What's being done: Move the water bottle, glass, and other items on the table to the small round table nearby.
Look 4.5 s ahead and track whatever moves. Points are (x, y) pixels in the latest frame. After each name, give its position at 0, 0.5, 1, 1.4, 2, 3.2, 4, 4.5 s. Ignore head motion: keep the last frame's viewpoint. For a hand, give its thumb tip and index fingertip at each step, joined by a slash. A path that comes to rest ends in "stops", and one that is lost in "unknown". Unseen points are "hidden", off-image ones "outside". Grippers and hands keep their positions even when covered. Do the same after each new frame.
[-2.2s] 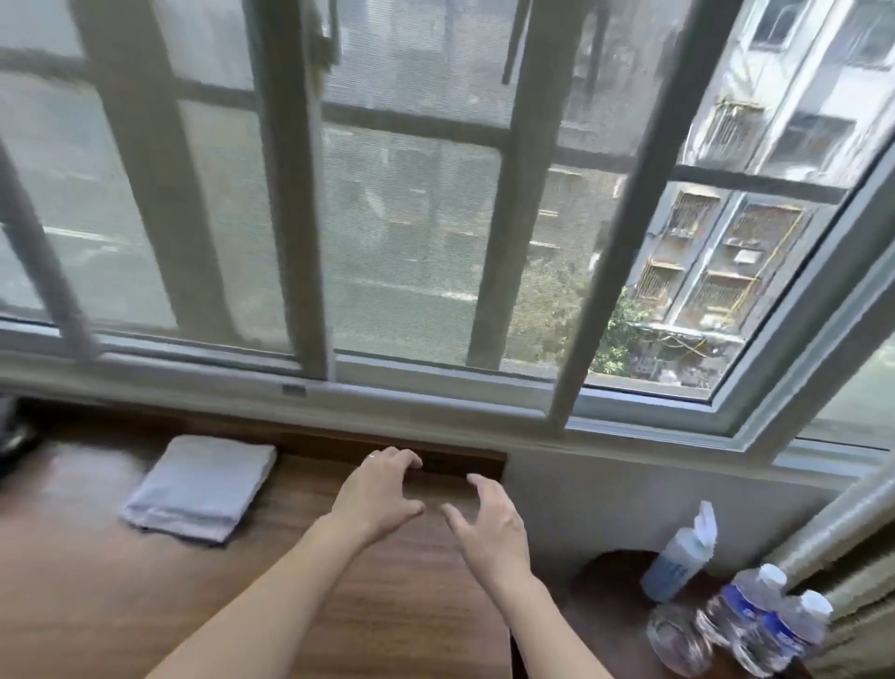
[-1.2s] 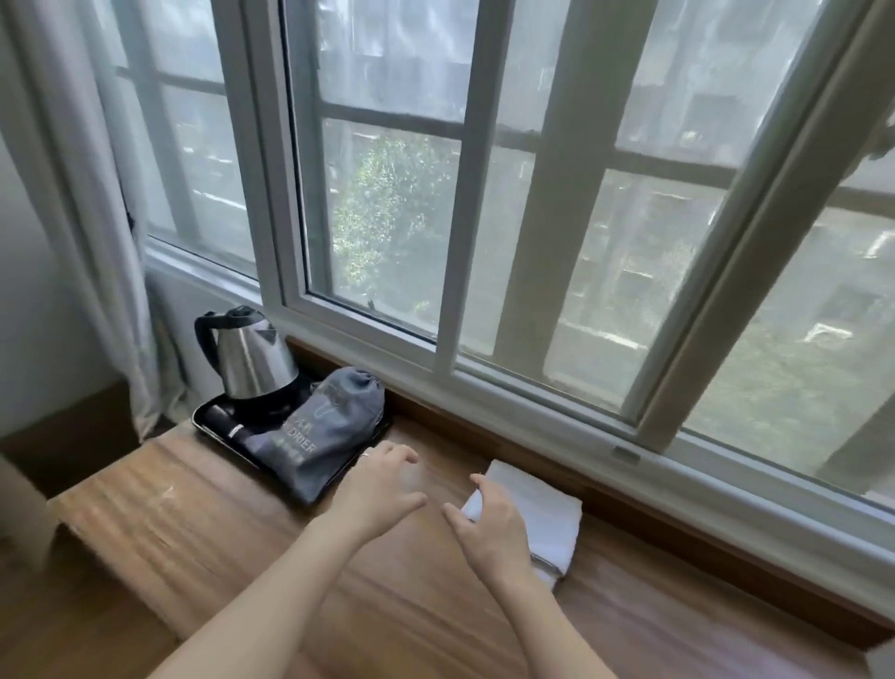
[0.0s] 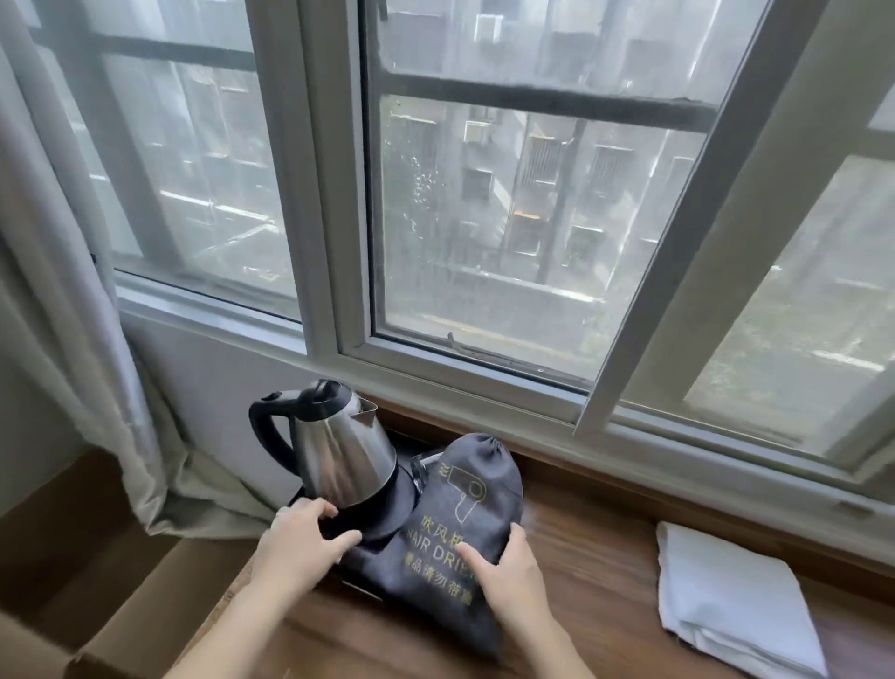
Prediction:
black tray with kettle, glass and hair dryer bag: (394, 521) (390, 517) (390, 518) (395, 518) (416, 521) outside outside outside
left hand: (359, 533)/(339, 517) (348, 506)/(308, 484) (349, 505)/(321, 490) (348, 516)/(332, 500) (371, 516)/(353, 492) outside outside outside
right hand: (451, 542)/(507, 523) (437, 530)/(493, 529) (438, 522)/(500, 525) (444, 527)/(504, 524) (471, 532)/(534, 528) outside outside outside

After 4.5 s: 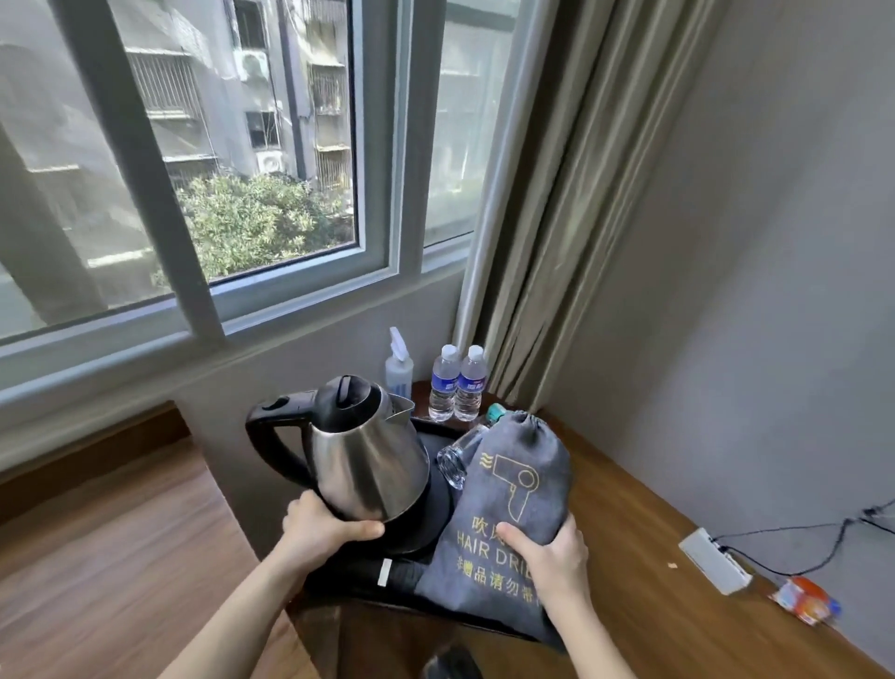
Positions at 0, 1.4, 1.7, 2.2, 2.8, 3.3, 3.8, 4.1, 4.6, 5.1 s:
black tray with kettle, glass and hair dryer bag: (432, 529) (447, 518) (451, 512) (453, 509) (453, 513) (453, 505) (454, 501) (424, 475) stops
left hand: (384, 527)/(333, 504) (417, 535)/(374, 542) (426, 532)/(394, 533) (432, 526)/(396, 521) (433, 531)/(388, 531) (438, 519)/(394, 518) (435, 512)/(387, 514) (419, 498)/(376, 501) (396, 451)/(343, 424) (190, 493)/(120, 446)
right hand: (497, 522)/(546, 508) (500, 505)/(527, 492) (501, 501)/(528, 490) (497, 502)/(530, 481) (501, 497)/(530, 483) (499, 487)/(527, 474) (493, 480)/(538, 457) (484, 463)/(530, 439) (436, 436)/(470, 399) (211, 481)/(256, 425)

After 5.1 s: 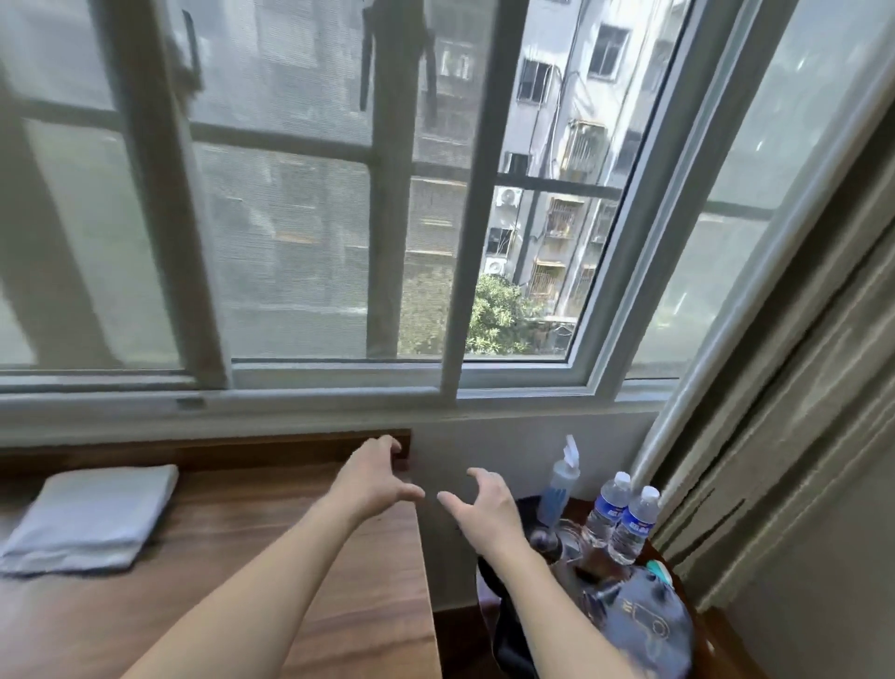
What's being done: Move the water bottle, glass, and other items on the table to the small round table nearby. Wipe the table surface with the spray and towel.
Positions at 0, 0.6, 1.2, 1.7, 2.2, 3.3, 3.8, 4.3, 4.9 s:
spray bottle with blue label: (559, 486) (559, 486) (559, 486) (559, 486) (559, 486) (559, 486) (554, 488) (540, 459) (416, 415)
left hand: (427, 494)/(398, 446) (86, 507)/(72, 457) (7, 500)/outside (132, 481)/(136, 435) (271, 503)/(283, 451) (498, 456)/(486, 432) (480, 452)/(468, 429) (498, 443)/(484, 417) (435, 420)/(420, 382)
right hand: (440, 492)/(470, 470) (76, 506)/(139, 465) (37, 493)/(97, 456) (150, 481)/(205, 453) (303, 505)/(354, 487) (558, 452)/(580, 457) (567, 454)/(575, 462) (554, 425)/(559, 430) (413, 361)/(425, 360)

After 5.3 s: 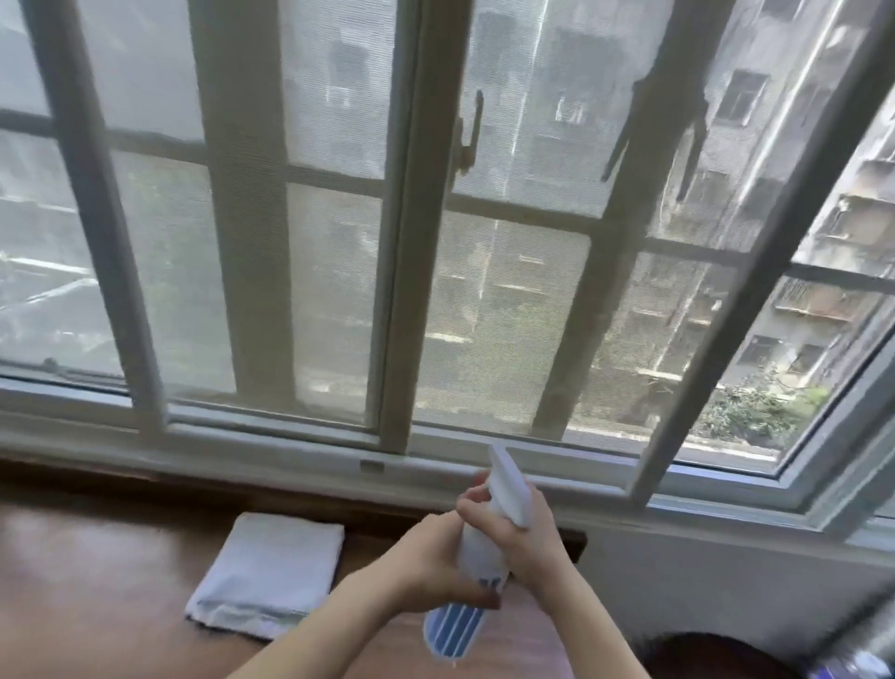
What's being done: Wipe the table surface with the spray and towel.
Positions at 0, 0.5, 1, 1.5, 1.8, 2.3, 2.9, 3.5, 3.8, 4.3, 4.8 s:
spray bottle with blue label: (478, 560) (350, 603) (336, 587) (224, 586) (8, 605) outside outside outside outside outside outside
folded white towel: (268, 573) (268, 573) (284, 579) (173, 527) outside outside outside outside outside outside outside
left hand: (500, 604)/(502, 530) (258, 564)/(231, 531) (262, 551)/(213, 555) (145, 520)/(150, 498) outside outside outside outside outside outside outside
right hand: (459, 512)/(467, 489) (317, 532)/(333, 526) (302, 534)/(311, 526) (170, 516)/(191, 514) outside outside outside outside outside outside outside

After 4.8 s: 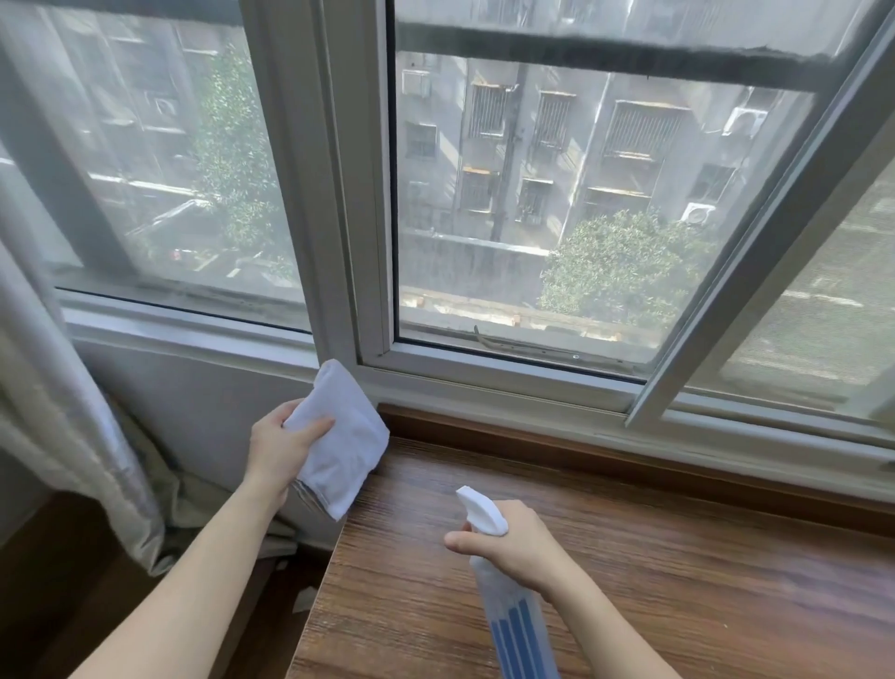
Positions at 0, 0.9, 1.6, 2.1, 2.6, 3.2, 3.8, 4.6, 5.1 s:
spray bottle with blue label: (508, 595) (492, 576) (511, 549) (511, 539) (516, 560) (522, 579) (522, 562) (520, 653) outside
folded white towel: (338, 440) (349, 443) (408, 472) (403, 499) (404, 498) (383, 537) (398, 487) (384, 529) (388, 520)
left hand: (334, 415)/(320, 401) (339, 418)/(329, 405) (396, 438)/(385, 429) (385, 482)/(355, 455) (442, 522)/(448, 456) (436, 552)/(406, 496) (442, 492)/(424, 435) (426, 530)/(413, 471) (432, 525)/(417, 465)
right hand: (443, 536)/(478, 549) (435, 529)/(487, 532) (462, 504)/(498, 515) (463, 488)/(495, 504) (468, 504)/(507, 520) (475, 512)/(523, 537) (478, 500)/(518, 526) (468, 564)/(512, 596) (467, 617)/(504, 639)

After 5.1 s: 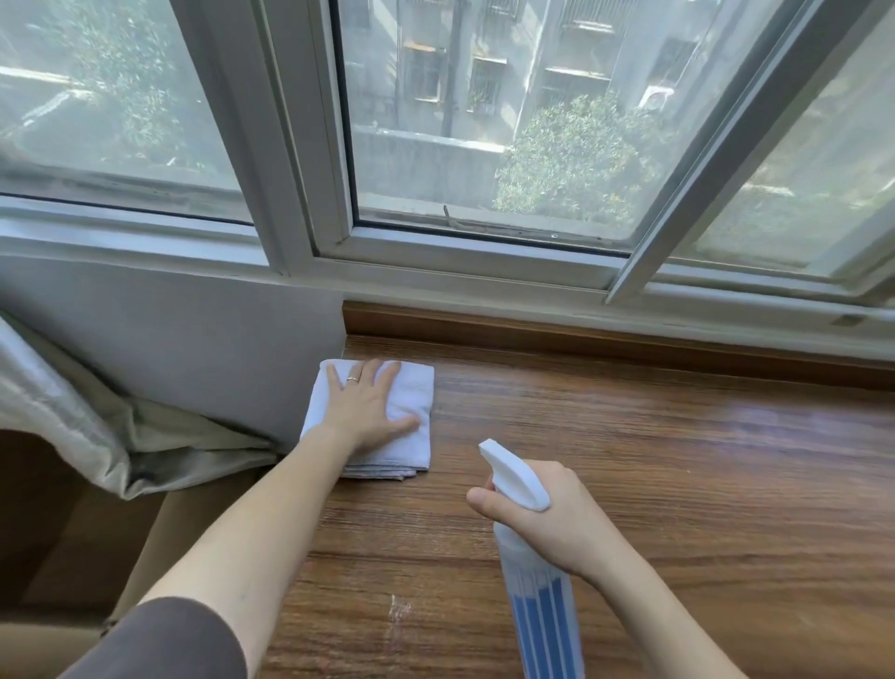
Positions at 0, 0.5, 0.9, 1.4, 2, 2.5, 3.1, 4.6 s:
spray bottle with blue label: (534, 567) (523, 647) outside outside outside outside outside outside
folded white towel: (371, 416) (365, 461) (368, 460) (366, 465) (363, 464) (364, 462) (358, 628) (372, 565)
left hand: (418, 415)/(394, 360) (415, 470)/(394, 397) (404, 474)/(386, 408) (387, 508)/(377, 434) (383, 488)/(372, 424) (407, 493)/(394, 421) (418, 658)/(392, 561) (428, 565)/(399, 488)
right hand: (471, 489)/(505, 504) (453, 548)/(503, 560) outside/(524, 667) outside outside outside outside (492, 648)/(523, 665)

